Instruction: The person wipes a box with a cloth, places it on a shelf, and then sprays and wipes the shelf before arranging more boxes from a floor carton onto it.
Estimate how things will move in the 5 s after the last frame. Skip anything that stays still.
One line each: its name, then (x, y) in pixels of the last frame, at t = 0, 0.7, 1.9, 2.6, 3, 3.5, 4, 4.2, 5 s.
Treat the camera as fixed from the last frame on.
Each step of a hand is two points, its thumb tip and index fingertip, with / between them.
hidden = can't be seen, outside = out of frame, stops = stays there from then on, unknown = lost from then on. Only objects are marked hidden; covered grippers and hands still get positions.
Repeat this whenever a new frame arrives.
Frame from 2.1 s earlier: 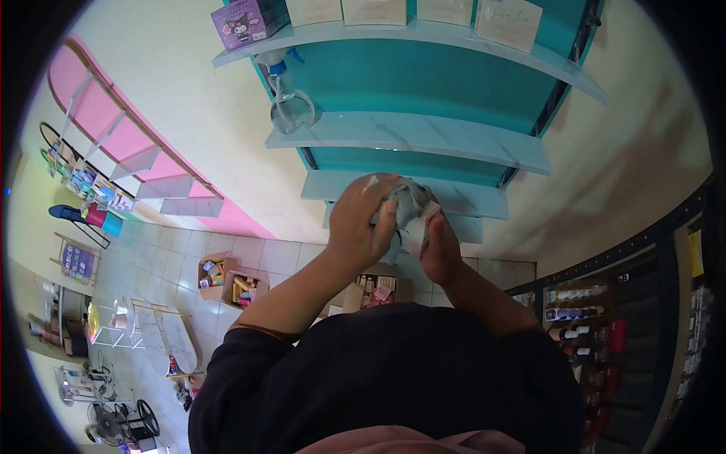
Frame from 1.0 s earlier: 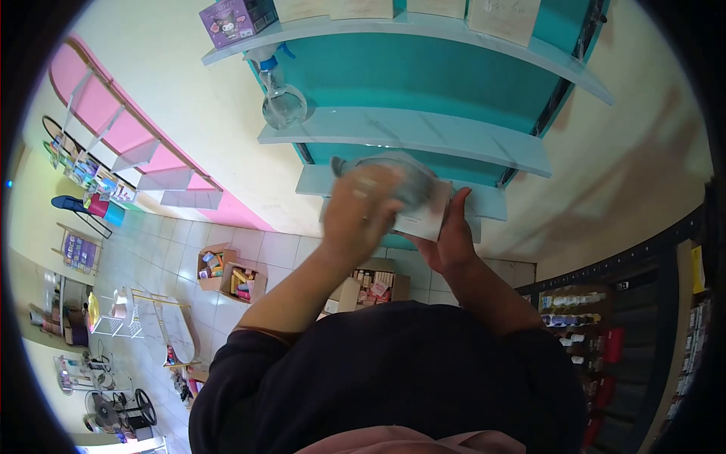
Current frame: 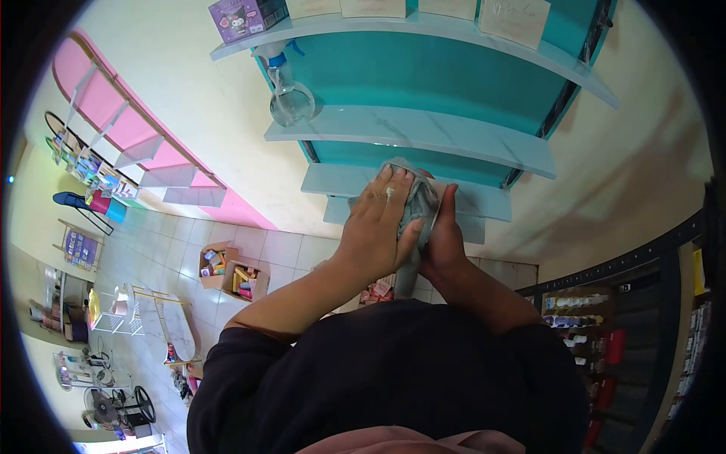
gray cleaning cloth: (417, 204) (382, 209) (360, 212) (394, 231) (395, 219) (398, 201) (403, 217) (407, 244) (407, 238)
small white and pink box: (411, 182) (394, 181) (422, 190) (414, 198) (428, 192) (430, 212) (435, 190) (445, 179) (454, 192)
left hand: (419, 223)/(407, 178) (441, 258)/(436, 200) (335, 191)/(352, 180) (414, 264)/(415, 219) (426, 258)/(439, 217) (420, 227)/(423, 185) (424, 252)/(436, 224) (401, 231)/(415, 220) (404, 213)/(422, 217)
right hand: (458, 184)/(412, 170) (454, 189)/(410, 175) (469, 174)/(425, 152) (460, 193)/(399, 162) (482, 181)/(410, 161) (463, 191)/(405, 178) (479, 179)/(429, 159) (493, 172)/(442, 150) (488, 207)/(462, 162)

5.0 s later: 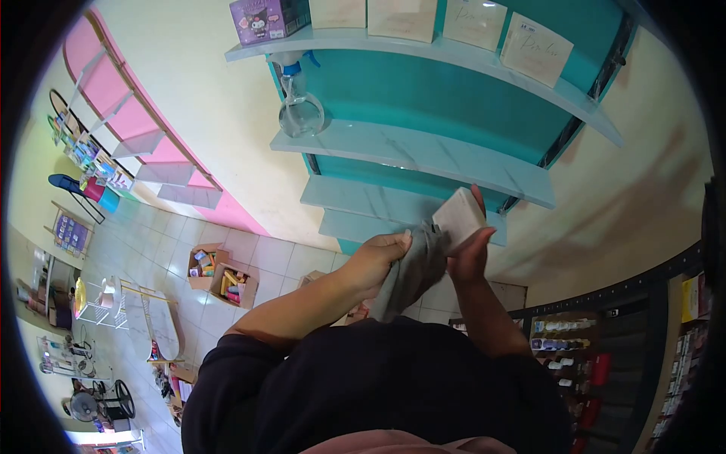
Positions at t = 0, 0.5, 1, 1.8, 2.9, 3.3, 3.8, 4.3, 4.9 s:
gray cleaning cloth: (415, 267) (369, 117) (366, 132) stops
small white and pink box: (458, 220) (491, 251) (622, 185) (600, 89) (593, 82) stops
left hand: (408, 237)/(425, 242) (397, 134)/(401, 117) (610, 200)/(612, 154) (589, 76)/(582, 56) (585, 74)/(576, 50) (583, 73)/(575, 50) (588, 71)/(580, 52) (619, 132)/(617, 92) (303, 272)/(297, 256)
right hand: (491, 238)/(468, 191) (518, 240)/(494, 224) (629, 197)/(646, 175) (607, 109)/(606, 88) (596, 105)/(592, 91) (599, 105)/(592, 90) (599, 105)/(593, 93) (614, 109)/(609, 96) (425, 312)/(427, 308)

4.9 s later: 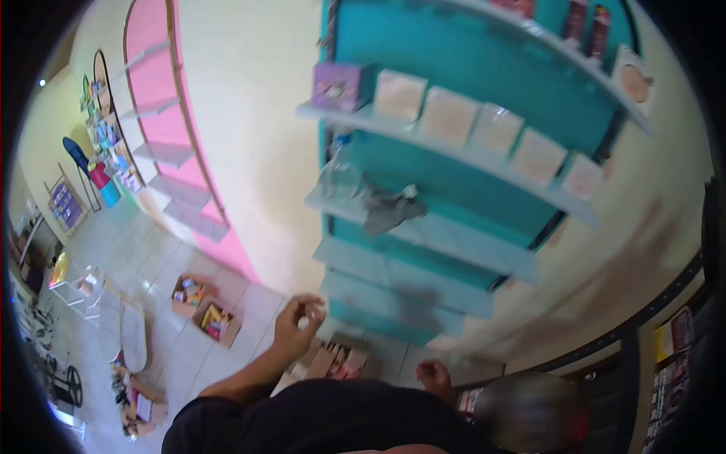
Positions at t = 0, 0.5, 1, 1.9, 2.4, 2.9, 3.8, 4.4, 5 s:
gray cleaning cloth: (391, 209) (391, 209) (391, 209) (391, 209) (391, 209) (391, 209) (391, 209) (403, 208) (429, 248)
small white and pink box: hidden (295, 366) (295, 366) (298, 368) (290, 357) (249, 300) (381, 331) (482, 310) (471, 299)
left hand: (321, 316)/(318, 302) (204, 310)/(205, 306) (263, 346)/(263, 344) (296, 372)/(293, 368) (282, 352)/(288, 357) (246, 308)/(249, 305) (362, 336)/(374, 291) (412, 222)/(403, 196) (439, 257)/(430, 250)
right hand: (417, 369)/(420, 366) (295, 357)/(298, 356) (307, 363)/(302, 366) (301, 369)/(302, 364) (296, 358)/(293, 353) (246, 315)/(263, 291) (389, 341)/(392, 316) (526, 305)/(486, 286) (505, 301)/(483, 278)

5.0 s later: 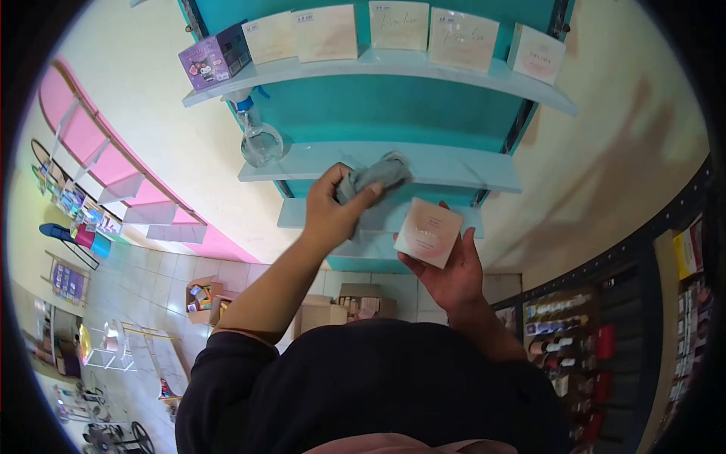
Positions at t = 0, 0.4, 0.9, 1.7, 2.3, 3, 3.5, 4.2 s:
gray cleaning cloth: (372, 184) (368, 233) (305, 244) (316, 248) (331, 249) (348, 275) (357, 268) (340, 238)
small white and pink box: (429, 233) (405, 232) (340, 274) (356, 275) (363, 272) (372, 250) (376, 239) (378, 276)
left hand: (374, 194)/(363, 188) (364, 276)/(384, 257) (324, 272)/(325, 252) (329, 257)/(321, 232) (340, 256)/(331, 234) (369, 309)/(374, 298) (386, 303)/(392, 289) (354, 252)/(350, 228)
right hand: (474, 226)/(440, 203) (415, 246)/(403, 216) (358, 249)/(337, 224) (381, 256)/(355, 236) (388, 257)/(361, 235) (400, 243)/(358, 228) (406, 246)/(375, 224) (368, 300)/(388, 246)

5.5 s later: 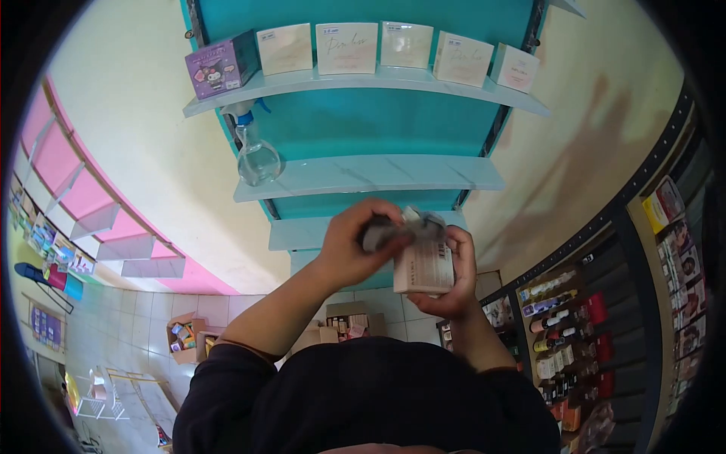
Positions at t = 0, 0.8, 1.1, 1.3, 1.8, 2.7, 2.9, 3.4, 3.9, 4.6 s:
gray cleaning cloth: (403, 230) (380, 221) (405, 219) (400, 218) (380, 213) (352, 219) (358, 241) (337, 149) (347, 169) (323, 172)
small white and pink box: (424, 264) (441, 229) (433, 202) (434, 204) (423, 190) (367, 203) (365, 218) (409, 272) (510, 207) (570, 148)
left hand: (406, 251)/(400, 231) (400, 218)/(390, 204) (431, 243)/(433, 222) (420, 239)/(426, 221) (396, 244)/(406, 230) (354, 246)/(358, 231) (362, 264)/(365, 253) (331, 156)/(330, 142) (370, 172)/(354, 145) (529, 159)/(523, 109)
right hand: (411, 297)/(440, 229) (443, 235)/(441, 199) (458, 197)/(420, 183) (455, 195)/(419, 179) (449, 186)/(407, 173) (403, 200)/(352, 198) (403, 216)/(353, 218) (432, 261)/(403, 262) (513, 208)/(503, 191) (555, 155)/(548, 132)

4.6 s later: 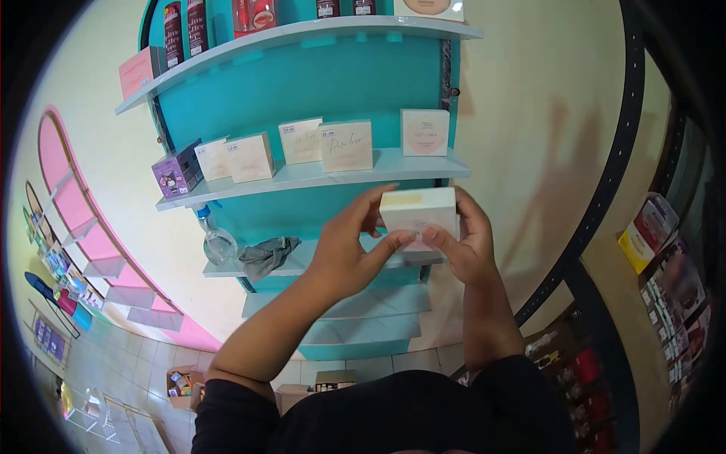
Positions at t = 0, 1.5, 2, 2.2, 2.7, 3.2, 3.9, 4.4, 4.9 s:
gray cleaning cloth: (267, 255) (267, 255) (267, 255) (267, 255) (267, 255) (267, 255) (267, 255) (263, 260) (301, 255)
small white and pink box: (420, 222) (433, 141) stops
clear spray bottle with blue trigger: (218, 241) (218, 241) (218, 241) (218, 241) (218, 241) (218, 241) (218, 241) (211, 243) (184, 265)
left hand: (401, 240)/(389, 186) (418, 139)/(417, 117) (415, 135)/(418, 116) (417, 134)/(419, 115) (341, 159)/(327, 143) (312, 384)/(315, 367) (240, 289)/(223, 270) (211, 215)/(206, 213) (182, 240)/(190, 223)
right hand: (428, 230)/(428, 202) (445, 150)/(439, 140) (446, 151)/(440, 139) (449, 151)/(441, 139) (447, 150)/(441, 143) (465, 143)/(456, 142) (367, 284)/(376, 277) (254, 286)/(244, 254) (284, 272)/(283, 252)

